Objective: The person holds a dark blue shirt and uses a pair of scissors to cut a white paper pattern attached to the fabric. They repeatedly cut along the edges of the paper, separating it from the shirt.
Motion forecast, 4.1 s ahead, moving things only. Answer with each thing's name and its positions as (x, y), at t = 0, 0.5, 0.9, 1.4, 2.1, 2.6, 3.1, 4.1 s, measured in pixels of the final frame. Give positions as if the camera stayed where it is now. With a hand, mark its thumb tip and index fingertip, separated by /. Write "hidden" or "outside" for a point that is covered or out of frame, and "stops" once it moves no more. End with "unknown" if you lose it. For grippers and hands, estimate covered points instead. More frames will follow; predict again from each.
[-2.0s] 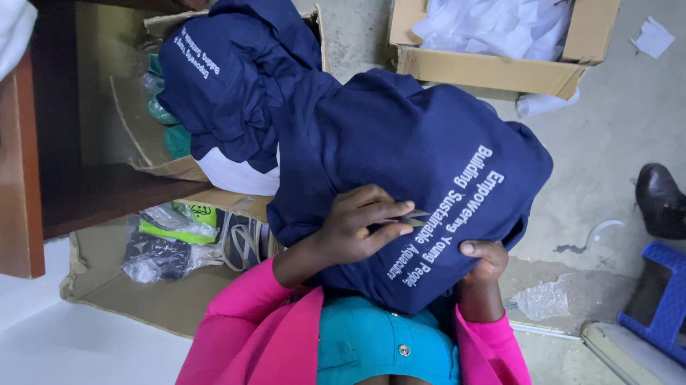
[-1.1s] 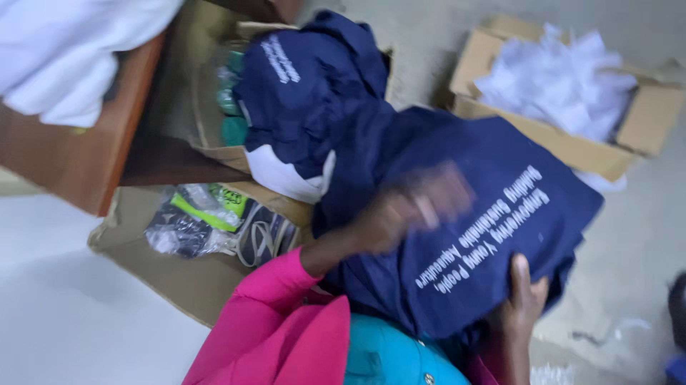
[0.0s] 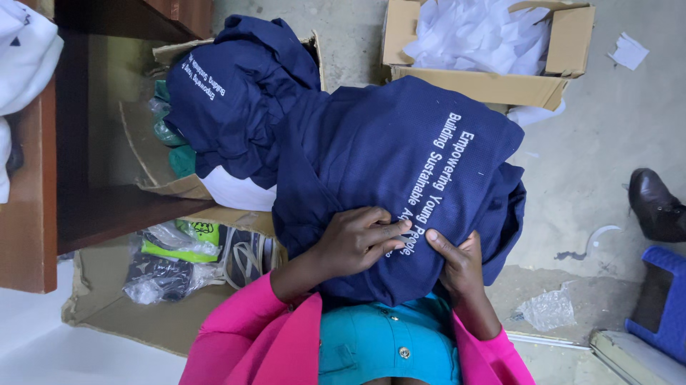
small thread snips: (392, 235) (397, 229) (302, 170) (225, 121) (308, 186) hidden hidden (406, 227)
navy polo shirt with white lettering: (405, 176) (401, 173) (388, 182) (378, 173) (393, 194) (393, 194) hidden hidden
navy polo shirt with white lettering: (238, 86) (238, 86) (238, 86) (226, 88) (265, 147) (397, 159) (402, 179) (400, 172)
left hand: (403, 250)/(411, 233) (402, 244)/(410, 237) (393, 281)/(417, 231) (232, 125)/(229, 107) (357, 227)/(385, 221) (333, 225)/(329, 187) (432, 294)/(416, 292) (415, 247)/(430, 222)
right hand: (427, 232)/(433, 222) (422, 235)/(430, 223) (452, 245)/(452, 239) (415, 241)/(433, 190) (363, 279)/(371, 240) (464, 225)/(451, 212) (500, 163)/(498, 140) (447, 215)/(452, 199)

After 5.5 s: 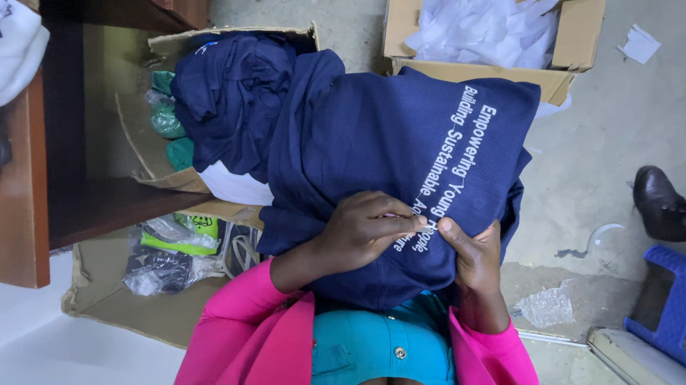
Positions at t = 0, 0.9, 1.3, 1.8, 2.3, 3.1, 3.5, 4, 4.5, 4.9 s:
small thread snips: (407, 219) (384, 233) (385, 233) (393, 231) (395, 229) (390, 226) (393, 225) (388, 218) (388, 218) (395, 220)
left hand: (415, 235)/(426, 231) (398, 243)/(403, 229) (397, 243)/(401, 231) (400, 238)/(402, 236) (402, 237)/(404, 232) (402, 237)/(407, 220) (404, 237)/(409, 220) (399, 230)/(403, 221) (397, 229)/(406, 224) (406, 231)/(412, 215)
right hand: (441, 221)/(451, 203) (461, 214)/(454, 206) (460, 216)/(453, 208) (461, 218)/(452, 208) (462, 221)/(451, 209) (458, 237)/(458, 216) (458, 236)/(457, 215) (457, 239)/(457, 215) (453, 238)/(450, 216) (447, 247)/(443, 220)

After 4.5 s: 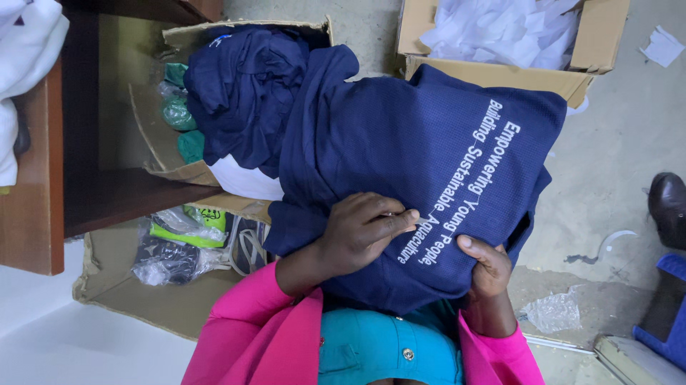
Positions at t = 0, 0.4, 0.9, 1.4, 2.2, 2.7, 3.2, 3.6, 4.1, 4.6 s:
small thread snips: (401, 217) (408, 220) (413, 217) (415, 212) (428, 229) (423, 223) (431, 223) (438, 218) stops
left hand: (410, 229)/(420, 225) (419, 231)/(426, 215) (416, 228)/(421, 220) (420, 224)/(426, 213) (436, 251)/(443, 240) (434, 242)/(442, 232) (437, 243)/(447, 233) (448, 232)/(456, 218) (447, 232)/(454, 220) (442, 230)/(449, 222)
right hand: (465, 240)/(463, 217) (459, 248)/(456, 221) (462, 244)/(461, 220) (465, 243)/(466, 219) (476, 223)/(475, 216) (467, 228)/(471, 218) (464, 237)/(474, 221) (457, 242)/(472, 219) stops

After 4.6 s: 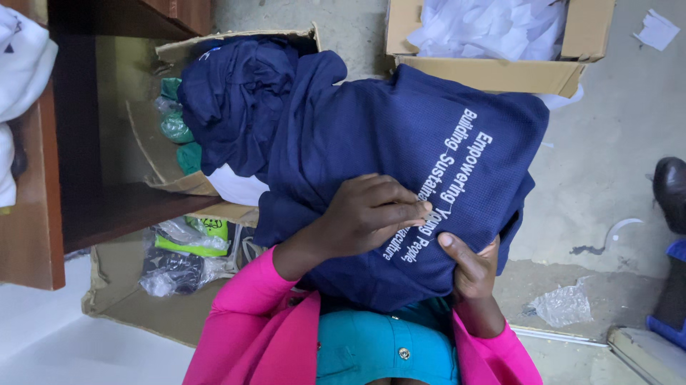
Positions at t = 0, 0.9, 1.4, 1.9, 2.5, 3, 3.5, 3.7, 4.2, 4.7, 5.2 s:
small thread snips: (418, 211) (421, 212) (429, 213) (422, 208) (424, 222) (400, 207) (416, 201) (411, 199) (414, 201) (437, 214) (437, 212)
navy polo shirt with white lettering: (402, 166) (402, 169) (403, 168) (401, 168) (402, 170) (409, 171) (415, 167) stops
left hand: (425, 227)/(431, 218) (427, 225)/(435, 216) (434, 227)/(441, 207) (426, 222)/(432, 208) (431, 238)/(437, 219) (410, 221)/(411, 198) (423, 212)/(428, 198) (416, 208)/(421, 203) (421, 210)/(425, 201) (443, 227)/(449, 208) (438, 225)/(447, 209)
right hand: (445, 240)/(458, 219) (438, 239)/(454, 219) (438, 244)/(453, 221) (437, 248)/(451, 225) (486, 238)/(470, 205) (461, 243)/(455, 199) (449, 253)/(445, 216) (443, 259)/(440, 224) (435, 265)/(435, 235) (442, 243)/(453, 220) (446, 247)/(451, 221)

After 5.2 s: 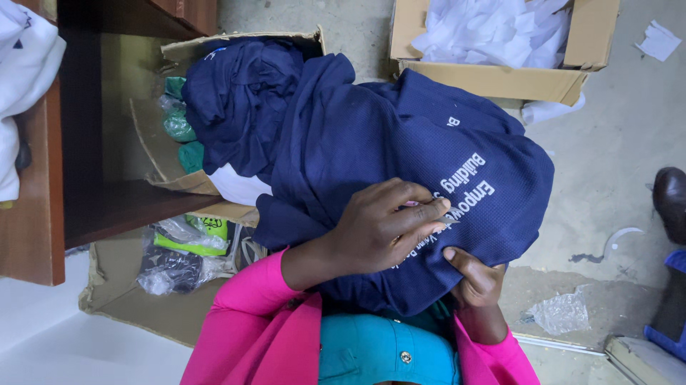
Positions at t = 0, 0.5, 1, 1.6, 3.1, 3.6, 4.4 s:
left hand: (440, 230)/(450, 214) (445, 232)/(455, 213) (441, 224)/(449, 213) (439, 228)/(449, 213) (436, 229)/(438, 221) (438, 227)/(446, 218) (435, 225)/(437, 219)
right hand: (446, 252)/(453, 226) (443, 249)/(443, 231) (445, 249)/(454, 225) (457, 239)/(466, 211) (456, 239)/(466, 213) (459, 242)/(468, 217) (460, 244)/(471, 219)

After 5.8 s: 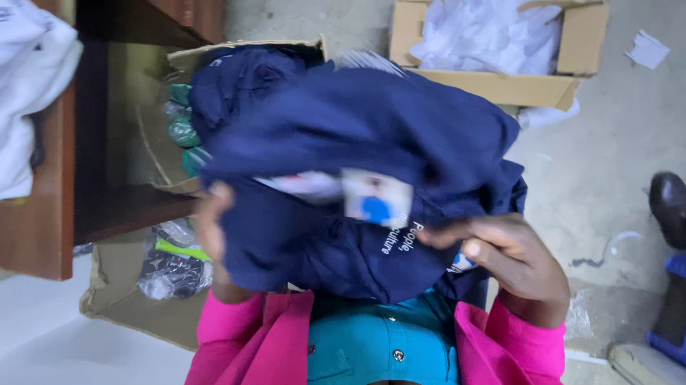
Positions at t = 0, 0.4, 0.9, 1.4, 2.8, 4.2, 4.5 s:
small thread snips: hidden hidden (319, 215) hidden (404, 215) (329, 154) (158, 168)
navy polo shirt with white lettering: (391, 255) (391, 255) (391, 255) (391, 255) (391, 255) (391, 255) (414, 185)
navy polo shirt with white lettering: (348, 155) (338, 132) (394, 154) (390, 154) (414, 146) (399, 153) (295, 130)
left hand: (226, 193)/(232, 179) (251, 220)/(280, 167) (339, 278)/(345, 224) (306, 278)/(328, 236) (405, 229)/(411, 210) (354, 160)/(358, 157) (276, 163)/(281, 162)
right hand: (465, 251)/(433, 247) (400, 180)/(429, 135) (403, 175)/(410, 177) (416, 153)/(416, 142) (461, 221)/(450, 211) (445, 258)/(446, 258) (414, 249)/(419, 238)

